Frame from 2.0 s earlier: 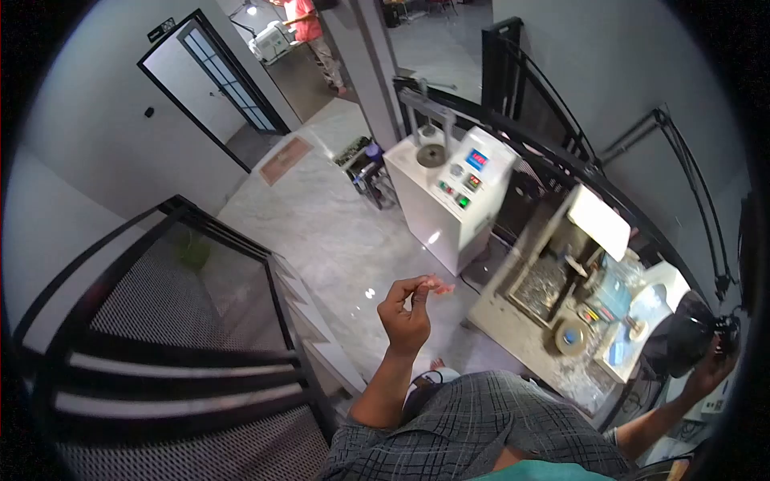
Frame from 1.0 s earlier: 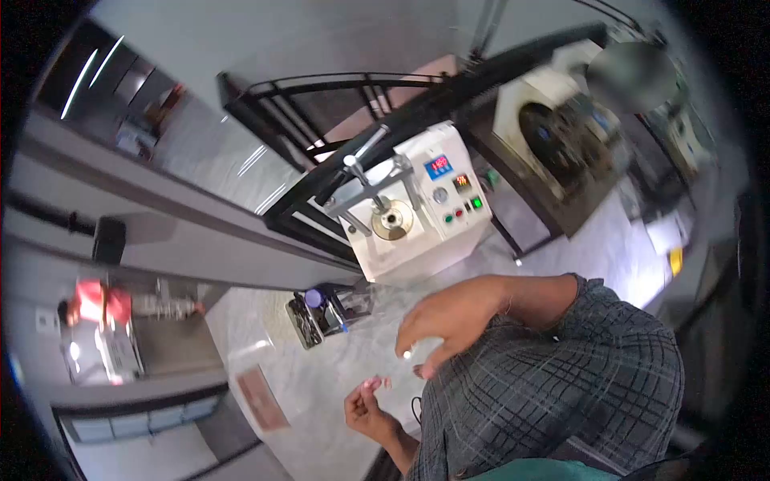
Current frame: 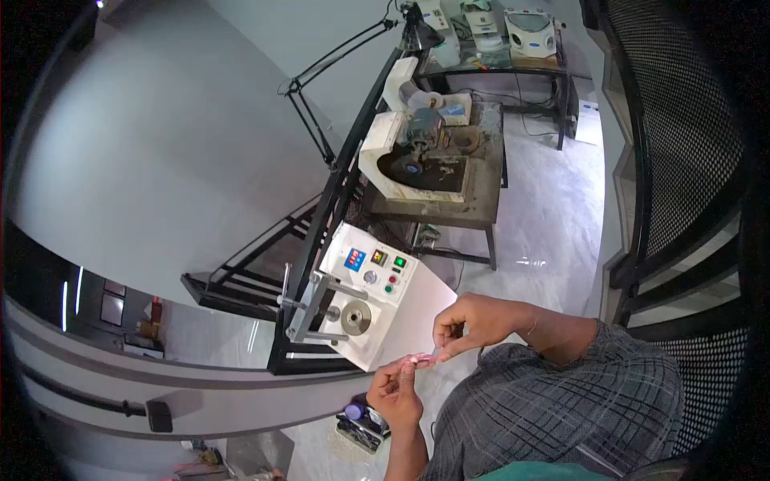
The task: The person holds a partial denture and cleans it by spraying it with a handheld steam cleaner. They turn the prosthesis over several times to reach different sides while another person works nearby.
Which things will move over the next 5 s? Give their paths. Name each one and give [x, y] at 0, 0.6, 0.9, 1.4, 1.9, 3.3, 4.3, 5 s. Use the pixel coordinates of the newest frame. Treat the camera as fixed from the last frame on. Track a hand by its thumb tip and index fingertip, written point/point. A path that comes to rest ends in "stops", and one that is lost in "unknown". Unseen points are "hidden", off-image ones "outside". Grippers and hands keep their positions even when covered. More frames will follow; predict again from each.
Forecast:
pink partial denture: [422, 360] [444, 331] [430, 341] hidden hidden outside [179, 468] [170, 453]
left hand: [410, 360]/[409, 359] [430, 331]/[430, 330] [416, 341]/[417, 340] unknown
right hand: [448, 356]/[446, 344] [471, 305]/[467, 304] [458, 272]/[450, 268] [425, 151]/[427, 162] [424, 172]/[428, 175] [356, 437]/[356, 436] [249, 423]/[249, 420] [210, 410]/[211, 410]

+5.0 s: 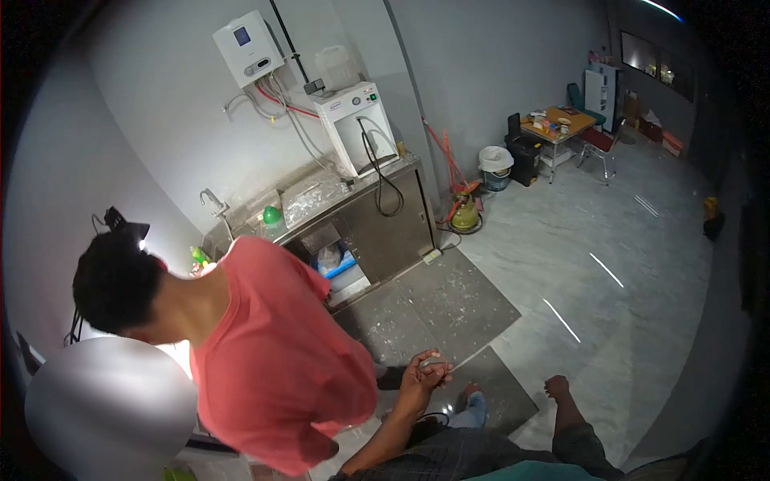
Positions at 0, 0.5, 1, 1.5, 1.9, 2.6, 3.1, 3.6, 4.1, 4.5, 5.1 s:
pink partial denture: [438, 364] [439, 222] [394, 186] [335, 198] [306, 201] [301, 190] [305, 184] [302, 184] [304, 180] stops
white steam cleaner handpiece: hidden hidden [365, 137] [365, 137] [368, 138] [320, 142] [320, 142] [308, 151] stops
left hand: [439, 362]/[436, 348] [438, 224]/[431, 218] [399, 186]/[389, 186] [335, 197]/[329, 199] [306, 199]/[301, 202] [293, 191]/[297, 191] [303, 187]/[302, 188] [297, 189]/[297, 190] [299, 186]/[299, 186] stops
right hand: [542, 383]/[542, 388] [548, 348]/[548, 352] [475, 228]/[479, 228] [343, 160]/[354, 153] [365, 140]/[372, 140] [328, 145]/[328, 143] [328, 144]/[328, 143] [316, 154]/[317, 152] stops

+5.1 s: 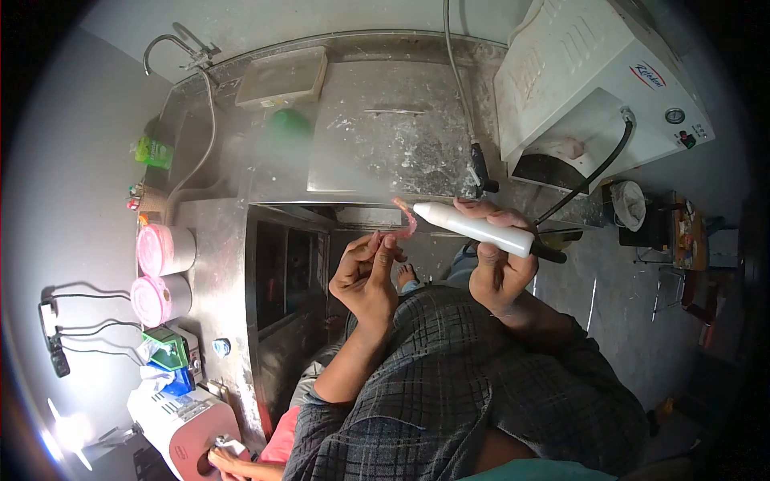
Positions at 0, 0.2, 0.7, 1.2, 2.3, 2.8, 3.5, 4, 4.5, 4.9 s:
pink partial denture: [410, 220] [408, 221] [391, 215] [398, 219] [400, 220] [402, 220] [370, 218] [370, 219] [379, 220] [384, 221]
white steam cleaner handpiece: [474, 227] [471, 228] [463, 231] [456, 229] [457, 230] [457, 232] [492, 226] [472, 231] [458, 240] [456, 237]
left hand: [387, 238]/[386, 239] [385, 239]/[384, 240] [368, 234]/[368, 235] [382, 240]/[378, 247] [393, 242]/[389, 242] [392, 242]/[389, 242] [370, 235]/[378, 233] [370, 237]/[379, 235] [377, 240]/[385, 232] [379, 241]/[389, 236]
right hand: [486, 242]/[490, 214] [482, 241]/[488, 214] [476, 243]/[483, 214] [465, 237]/[471, 215] [462, 239]/[462, 215] [463, 241]/[459, 214] [504, 236]/[508, 207] [481, 244]/[489, 216] [466, 251]/[474, 225] [463, 250]/[470, 222]

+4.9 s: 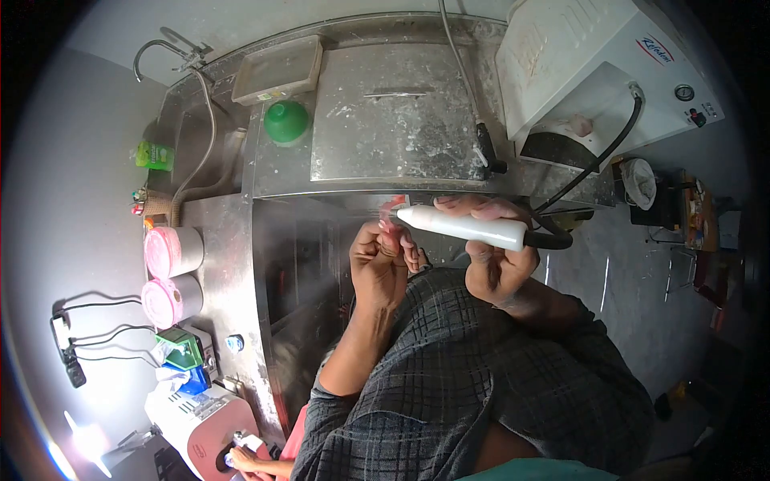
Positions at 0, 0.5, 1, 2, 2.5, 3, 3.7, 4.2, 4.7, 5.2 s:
pink partial denture: [387, 209] [385, 212] [377, 216] [351, 223] [368, 229] [386, 224] [394, 229] [372, 223] stops
white steam cleaner handpiece: [462, 226] [453, 237] [466, 231] [464, 239] [461, 250] [468, 242] [468, 247] [477, 253] [474, 255] [469, 253]
left hand: [384, 231]/[394, 225] [382, 235]/[392, 230] [375, 240]/[388, 230] [365, 250]/[364, 236] [381, 258]/[379, 243] [377, 243]/[396, 242] [387, 246]/[403, 249] [365, 243]/[381, 238] [361, 242]/[370, 236] [361, 241]/[373, 236]
right hand: [471, 238]/[477, 209] [461, 251]/[469, 219] [473, 248]/[483, 213] [474, 256]/[482, 221] [471, 273]/[480, 232] [471, 257]/[480, 223] [473, 265]/[464, 257] [482, 265]/[479, 251] [474, 270]/[481, 246] [474, 270]/[479, 241]

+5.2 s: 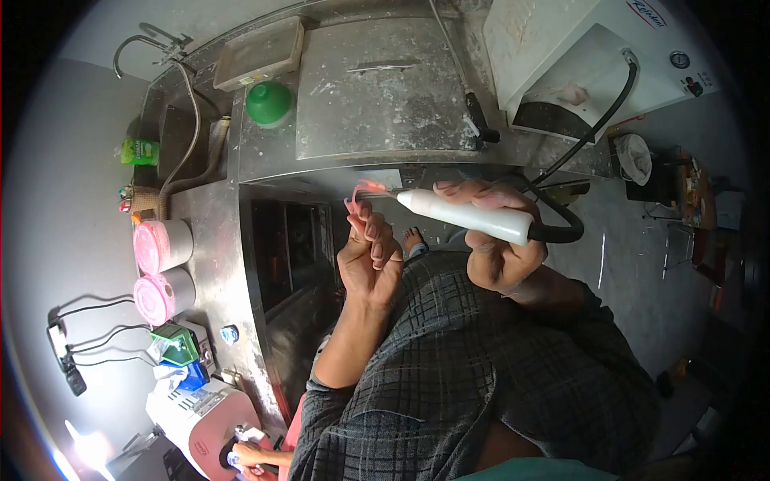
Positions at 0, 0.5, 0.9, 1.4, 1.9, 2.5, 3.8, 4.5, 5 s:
pink partial denture: [357, 192] [373, 194] [382, 193] [381, 193] [375, 192] [371, 189] [349, 180] [335, 172] [344, 164]
white steam cleaner handpiece: [464, 214] [461, 215] [453, 225] [446, 215] [442, 215] [437, 210] [448, 141] [433, 144] [436, 140]
left hand: [348, 213]/[360, 207] [365, 215]/[379, 209] [368, 213]/[390, 217] [368, 214]/[387, 213] [360, 211]/[380, 215] [355, 207]/[376, 214] [350, 186]/[360, 184] [336, 190]/[333, 189] [337, 184]/[340, 186]
right hand: [471, 233]/[475, 200] [464, 228]/[470, 202] [455, 238]/[462, 204] [448, 236]/[457, 195] [442, 235]/[450, 196] [441, 227]/[449, 191] [471, 141]/[461, 108] [450, 143]/[442, 111] [454, 139]/[447, 107]

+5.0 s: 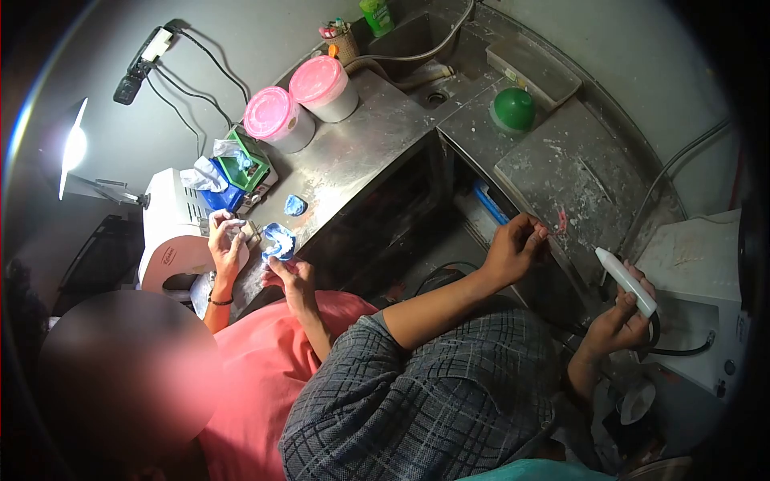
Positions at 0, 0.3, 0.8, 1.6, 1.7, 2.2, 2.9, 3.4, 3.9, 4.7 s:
pink partial denture: [561, 224] [558, 225] [554, 226] [555, 238] [556, 240] [558, 249] [568, 264] [570, 269] [566, 269] [562, 272]
white steam cleaner handpiece: [626, 280] [621, 282] [614, 284] [601, 298] [600, 300] [601, 305] [605, 302] [607, 306] [605, 314] [603, 328]
left hand: [544, 228]/[542, 230] [542, 231]/[539, 234] [539, 234]/[538, 238] [544, 252]/[540, 255] [545, 254]/[541, 256] [550, 259]/[546, 260] [555, 277]/[554, 276] [557, 284]/[557, 279] [553, 279]/[555, 273] [548, 272]/[552, 273]
right hand: [637, 292]/[642, 271] [632, 292]/[638, 275] [624, 296]/[632, 276] [610, 306]/[618, 289] [608, 307]/[617, 290] [602, 313]/[612, 301] [601, 308]/[606, 300] [603, 312]/[610, 303] [602, 323]/[614, 311] [597, 335]/[618, 325]

